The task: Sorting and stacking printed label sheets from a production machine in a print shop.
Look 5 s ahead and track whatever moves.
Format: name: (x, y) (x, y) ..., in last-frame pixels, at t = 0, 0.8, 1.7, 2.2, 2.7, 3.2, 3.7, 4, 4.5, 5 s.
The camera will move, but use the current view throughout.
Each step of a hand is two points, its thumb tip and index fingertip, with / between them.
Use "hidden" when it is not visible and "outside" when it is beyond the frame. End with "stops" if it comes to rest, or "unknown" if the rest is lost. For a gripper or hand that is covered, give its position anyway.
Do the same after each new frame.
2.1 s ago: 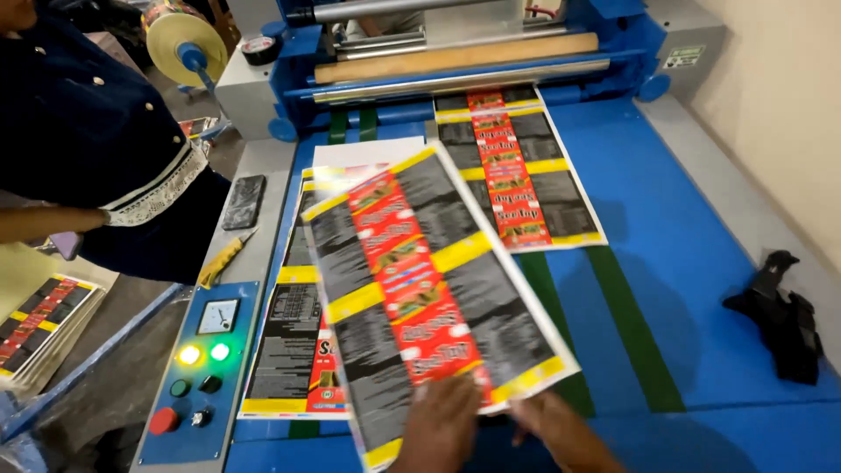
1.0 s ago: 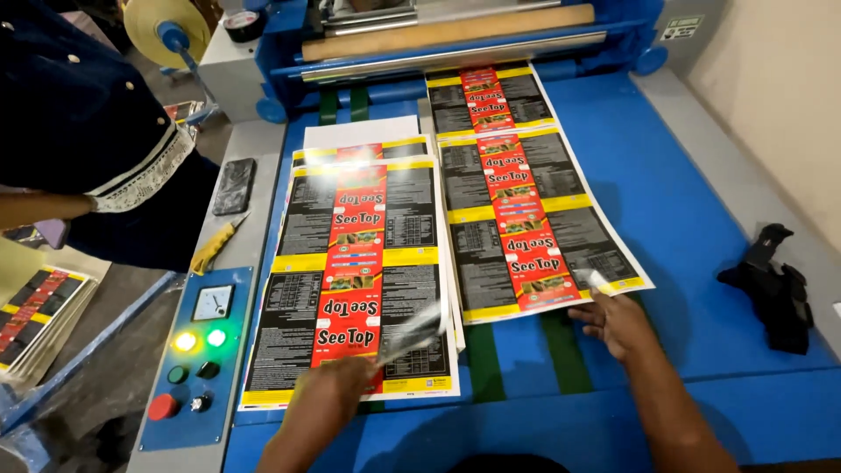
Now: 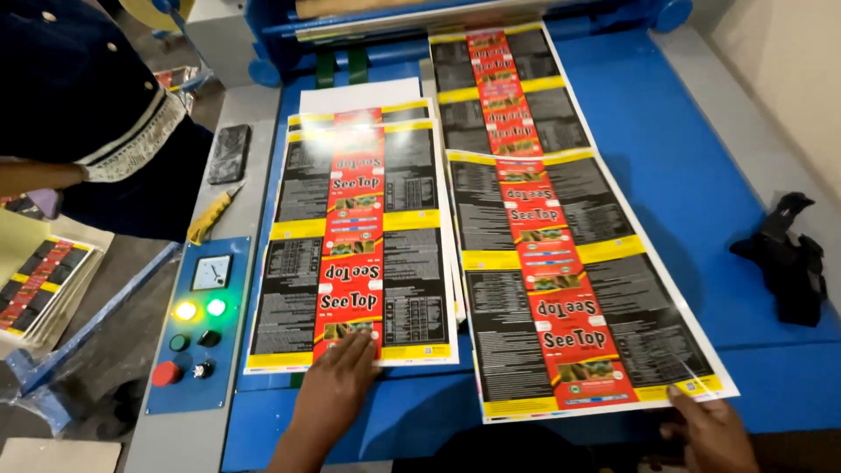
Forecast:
red and black SeeTop label sheet: (549, 258) (523, 175) (496, 79) (496, 79) (496, 79) hidden hidden hidden hidden hidden
red and black SeeTop label sheet: (353, 227) (346, 228) (538, 253) (538, 232) (521, 147) (521, 147) (521, 147) (521, 147) (521, 147) hidden
red and black SeeTop label sheet: hidden hidden (356, 230) (357, 230) (363, 219) (456, 235) (562, 271) (541, 225) (517, 164) (517, 164)
red and black SeeTop label sheet: hidden hidden hidden hidden hidden (350, 236) (358, 228) (363, 231) (380, 234) (505, 245)
left hand: (376, 372)/(370, 343) (364, 343)/(366, 337) (388, 389)/(379, 343) (377, 366)/(365, 362) (326, 313)/(330, 308) (474, 377)/(470, 358) (352, 353)/(356, 343) (366, 344)/(363, 334) (416, 357)/(418, 342) (411, 352)/(407, 329)
right hand: (674, 391)/(671, 378) (623, 265)/(612, 265) (660, 392)/(651, 384) (635, 336)/(629, 329) (604, 299)/(602, 284) (559, 345)/(558, 340) (684, 399)/(682, 388) (634, 324)/(629, 318) (568, 331)/(561, 314) (614, 373)/(611, 370)

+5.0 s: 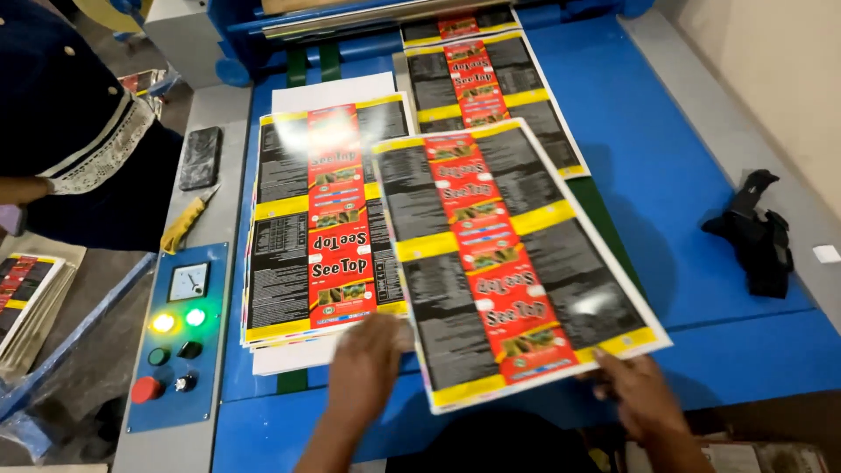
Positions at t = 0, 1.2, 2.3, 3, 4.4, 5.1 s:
red and black SeeTop label sheet: (486, 235) (499, 164) (499, 164) (499, 164) hidden hidden
red and black SeeTop label sheet: (336, 200) (332, 214) (539, 249) (457, 36) stops
red and black SeeTop label sheet: hidden hidden (334, 214) (315, 224) (511, 207) (485, 109)
red and black SeeTop label sheet: hidden hidden hidden hidden (322, 229) (397, 239)
left hand: (398, 346)/(393, 323) (332, 310)/(321, 313) (339, 349)/(342, 327) (310, 332)/(309, 318) (357, 352)/(359, 340) (474, 370)/(471, 344)
right hand: (599, 353)/(595, 351) (603, 296)/(606, 280) (647, 363)/(643, 352) (578, 264)/(572, 258) (603, 299)/(600, 290) (507, 337)/(498, 330)

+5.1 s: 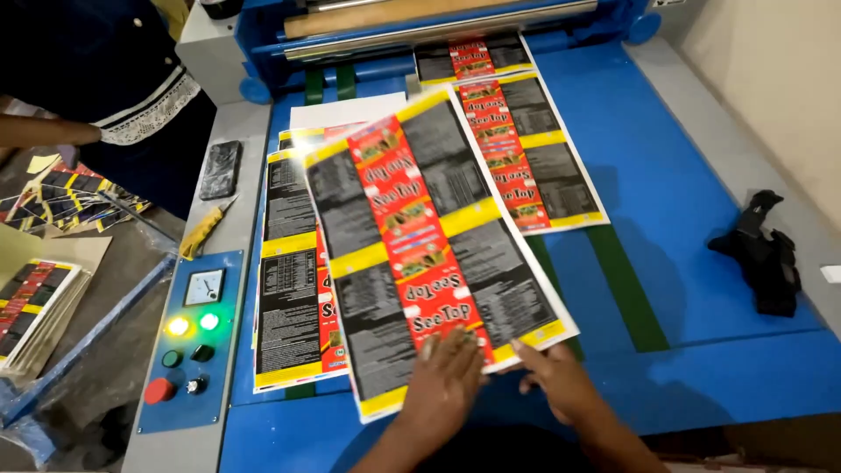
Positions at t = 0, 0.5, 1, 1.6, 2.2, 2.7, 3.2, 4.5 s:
red and black SeeTop label sheet: (414, 240) (538, 260) (525, 231) (486, 101) (486, 101) (486, 101) (486, 101) hidden
red and black SeeTop label sheet: (309, 242) (309, 242) (349, 232) (364, 210) (528, 262) (531, 244) (511, 183) (511, 183)
red and black SeeTop label sheet: hidden hidden hidden hidden (348, 238) (345, 241) (343, 231) (534, 245)
left hand: (480, 380)/(477, 353) (379, 366)/(374, 341) (381, 372)/(370, 357) (420, 356)/(421, 333) (383, 376)/(376, 342) (380, 371)/(364, 364) (313, 320)/(308, 309) (356, 337)/(353, 336)
right hand: (514, 349)/(505, 342) (662, 390)/(658, 380) (625, 334)/(622, 329) (531, 348)/(521, 324) (660, 385)/(655, 378) (636, 348)/(634, 348) (602, 323)/(596, 311) (643, 355)/(636, 355)

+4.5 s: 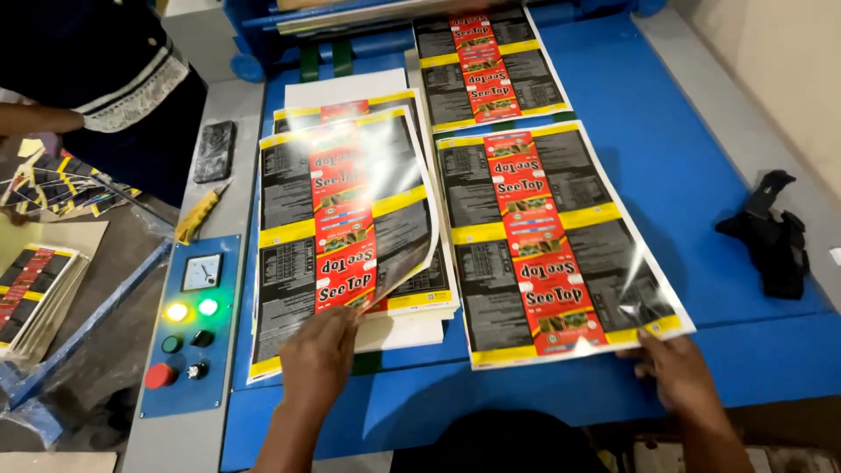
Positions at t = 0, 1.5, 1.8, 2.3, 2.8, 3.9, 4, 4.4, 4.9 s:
red and black SeeTop label sheet: (534, 225) (489, 61) (489, 61) (489, 61) hidden hidden hidden hidden hidden
red and black SeeTop label sheet: (343, 219) (556, 256) (535, 222) (468, 16) (468, 16) (468, 16) (468, 16) (468, 16) hidden
red and black SeeTop label sheet: hidden (348, 191) (347, 193) (345, 205) (349, 170) (513, 185) (512, 170) (514, 84) (514, 84)
red and black SeeTop label sheet: hidden hidden hidden hidden hidden (327, 214) (330, 217) (403, 215) (538, 247)
left hand: (352, 317)/(349, 316) (358, 318)/(357, 296) (335, 300)/(337, 289) (291, 262)/(280, 269) (390, 320)/(391, 306) (330, 337)/(338, 315) (330, 338)/(337, 312) (433, 362)/(441, 336) (403, 343)/(371, 292)
right hand: (641, 334)/(634, 334) (685, 382)/(678, 372) (644, 331)/(635, 326) (621, 297)/(622, 280) (496, 323)/(490, 284) (599, 273)/(594, 263) (592, 250)/(585, 244) (534, 335)/(521, 307) (655, 372)/(651, 365)

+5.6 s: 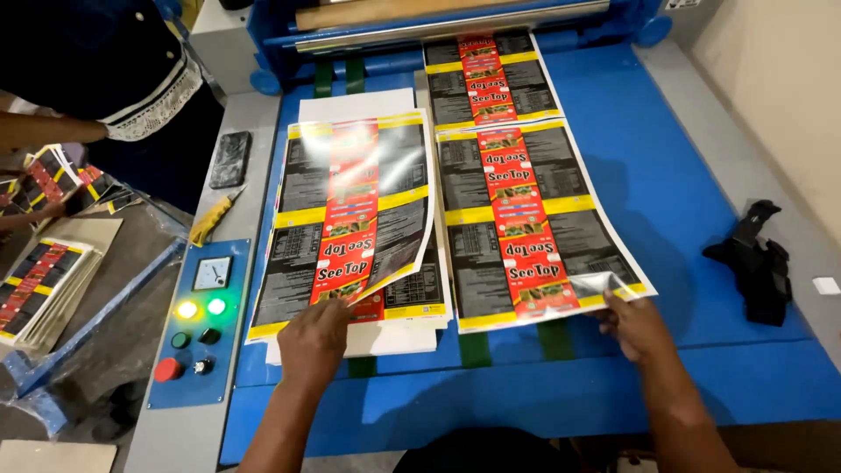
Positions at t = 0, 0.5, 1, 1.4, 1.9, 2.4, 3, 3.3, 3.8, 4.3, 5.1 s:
red and black SeeTop label sheet: (518, 212) (491, 105) (491, 105) (491, 105) (491, 105) (491, 105) hidden hidden hidden hidden hidden
red and black SeeTop label sheet: (351, 210) (412, 244) (534, 262) (532, 263) (493, 172) (493, 172) (493, 172) (493, 172) (493, 172) (493, 172) hidden
red and black SeeTop label sheet: hidden (310, 209) (310, 209) (359, 208) (355, 211) (432, 248) (546, 275) (528, 244) (488, 159) stops
red and black SeeTop label sheet: hidden hidden hidden hidden hidden (333, 208) (357, 210) (358, 215) (360, 221) (474, 255) (531, 245)
left hand: (345, 312)/(343, 311) (458, 381)/(466, 358) (377, 338)/(370, 301) (357, 310)/(361, 307) (360, 321)/(361, 305) (476, 382)/(468, 358) (364, 334)/(370, 307) (358, 319)/(361, 314) (389, 345)/(395, 321) (419, 331)/(408, 297) (353, 311)/(353, 301)
right hand: (605, 294)/(603, 291) (516, 365)/(503, 346) (662, 401)/(654, 404) (658, 387)/(653, 383) (614, 292)/(606, 291) (545, 357)/(538, 351) (669, 411)/(660, 407) (640, 359)/(634, 355) (582, 324)/(578, 310) (605, 364)/(603, 362) (648, 348)/(645, 341)

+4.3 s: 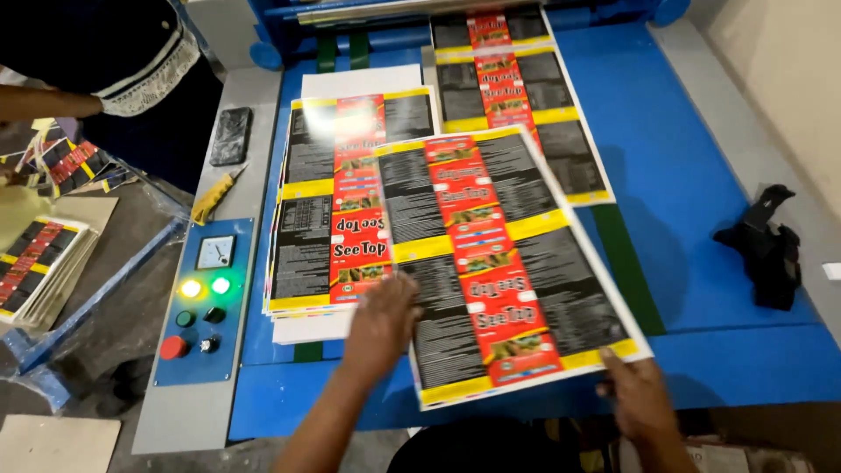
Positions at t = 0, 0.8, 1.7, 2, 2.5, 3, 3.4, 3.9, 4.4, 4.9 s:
red and black SeeTop label sheet: (480, 239) (537, 230) (512, 109) (512, 109) (512, 109) (512, 109) (512, 109) hidden hidden hidden
red and black SeeTop label sheet: (357, 185) (360, 191) (444, 226) (536, 246) (540, 241) (527, 148) stops
red and black SeeTop label sheet: hidden hidden (350, 189) (350, 189) (361, 194) (361, 212) (422, 230) (542, 252) (536, 226) (517, 156)
red and black SeeTop label sheet: hidden hidden hidden hidden hidden hidden (310, 189) (310, 189) (357, 197) (364, 205)
left hand: (422, 315)/(411, 281) (356, 294)/(356, 284) (464, 359)/(457, 327) (393, 324)/(373, 284) (359, 298)/(361, 288) (376, 322)/(380, 299) (485, 372)/(480, 333) (385, 323)/(372, 286) (356, 295)/(351, 292) (381, 319)/(380, 303)
right hand: (606, 351)/(604, 348) (649, 336)/(646, 328) (561, 344)/(553, 339) (666, 390)/(659, 381) (652, 371)/(644, 364) (617, 287)/(609, 282) (535, 337)/(530, 328) (671, 389)/(659, 382) (649, 339)/(643, 332) (601, 287)/(600, 273)

